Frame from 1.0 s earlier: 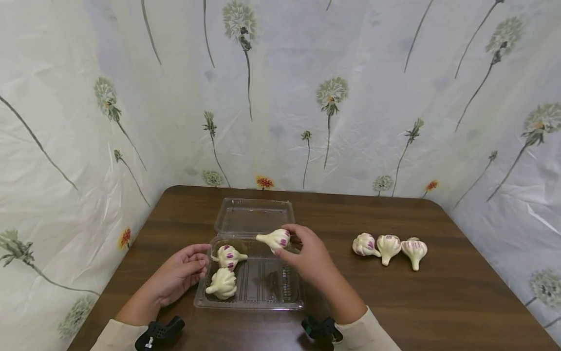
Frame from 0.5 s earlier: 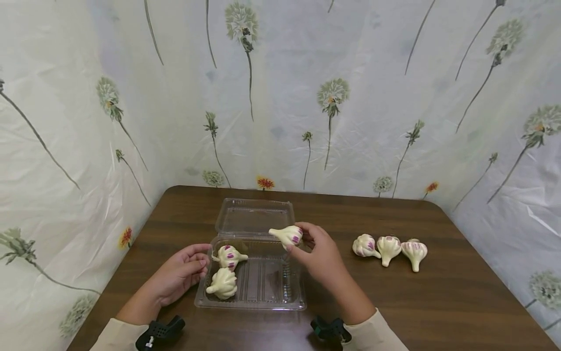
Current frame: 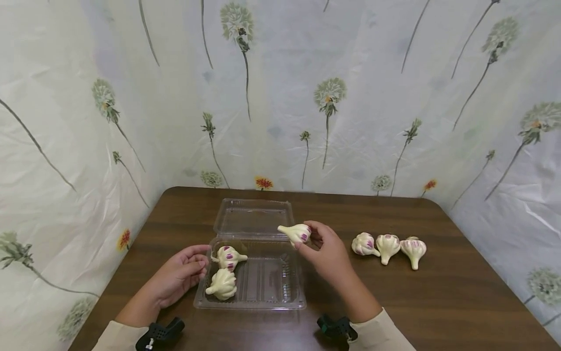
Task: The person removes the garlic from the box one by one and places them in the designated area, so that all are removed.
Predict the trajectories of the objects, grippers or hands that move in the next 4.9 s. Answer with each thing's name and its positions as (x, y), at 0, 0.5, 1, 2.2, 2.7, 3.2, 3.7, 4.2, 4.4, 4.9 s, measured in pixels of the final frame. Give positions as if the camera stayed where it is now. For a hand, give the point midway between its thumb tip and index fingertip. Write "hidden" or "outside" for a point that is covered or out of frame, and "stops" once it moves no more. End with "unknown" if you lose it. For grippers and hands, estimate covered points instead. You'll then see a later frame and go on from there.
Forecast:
white garlic bulb with purple marks: (298, 233) (309, 233) (323, 232) (360, 232) (372, 232) (387, 234) (404, 235) (421, 237) (425, 238) (436, 241)
right hand: (309, 232) (319, 230) (332, 229) (368, 229) (381, 229) (393, 230) (412, 231) (428, 234) (432, 234) (443, 239)

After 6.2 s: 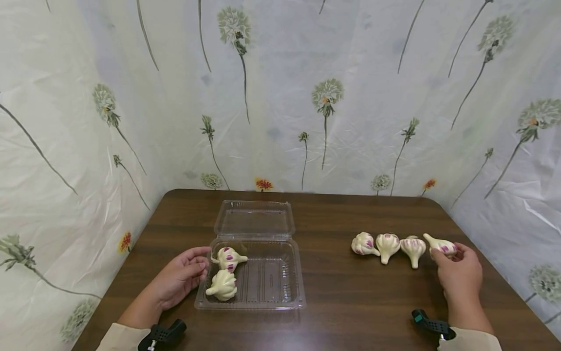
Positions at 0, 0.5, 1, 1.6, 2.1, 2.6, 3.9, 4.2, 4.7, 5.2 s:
right hand: (450, 243) (447, 244) (446, 244) (446, 242) (447, 243) (450, 242) (408, 229) (390, 229) (353, 235) (330, 239)

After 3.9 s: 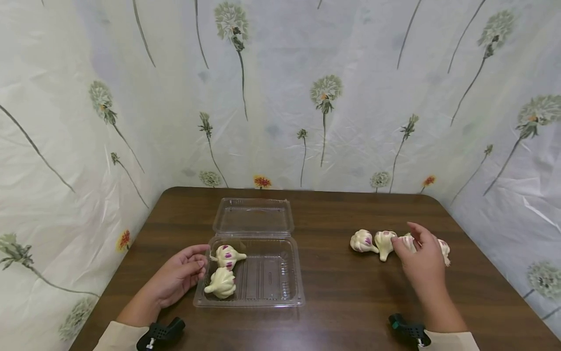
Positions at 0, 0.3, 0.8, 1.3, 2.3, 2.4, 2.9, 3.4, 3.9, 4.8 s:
right hand: (407, 226) (389, 227) (351, 233) (329, 236) (293, 248) (290, 249) (280, 251) (269, 255) (258, 257) (237, 264)

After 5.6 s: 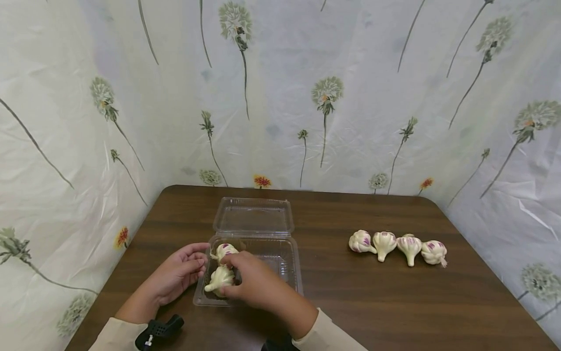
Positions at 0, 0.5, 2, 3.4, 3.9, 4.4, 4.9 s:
white garlic bulb with purple marks: (223, 281) (222, 283) (225, 278) (250, 261) (262, 258) (273, 254) (289, 248)
right hand: (233, 274) (234, 278) (236, 273) (264, 257) (275, 254) (287, 250) (302, 245)

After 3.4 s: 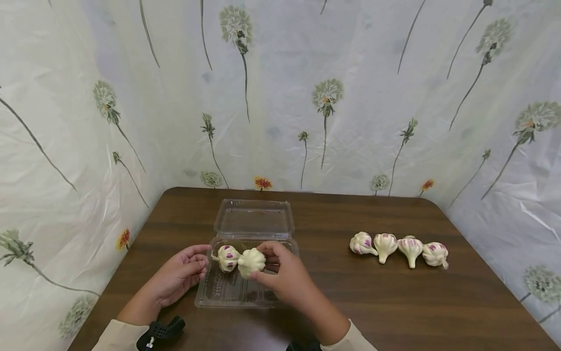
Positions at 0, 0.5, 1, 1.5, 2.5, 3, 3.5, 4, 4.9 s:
white garlic bulb with purple marks: (251, 262) (262, 260) (274, 256) (290, 250) (319, 247) (334, 249) (351, 252) (365, 258) (378, 262)
right hand: (265, 259) (275, 256) (287, 252) (303, 247) (330, 244) (345, 244) (360, 247) (374, 253) (387, 257)

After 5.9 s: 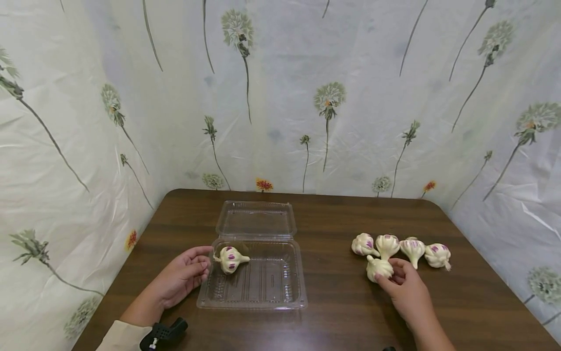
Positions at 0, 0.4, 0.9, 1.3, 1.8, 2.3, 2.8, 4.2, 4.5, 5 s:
right hand: (388, 262) (389, 262) (392, 260) (400, 255) (391, 254) (357, 260) (330, 259) (274, 247) (263, 244) (248, 247)

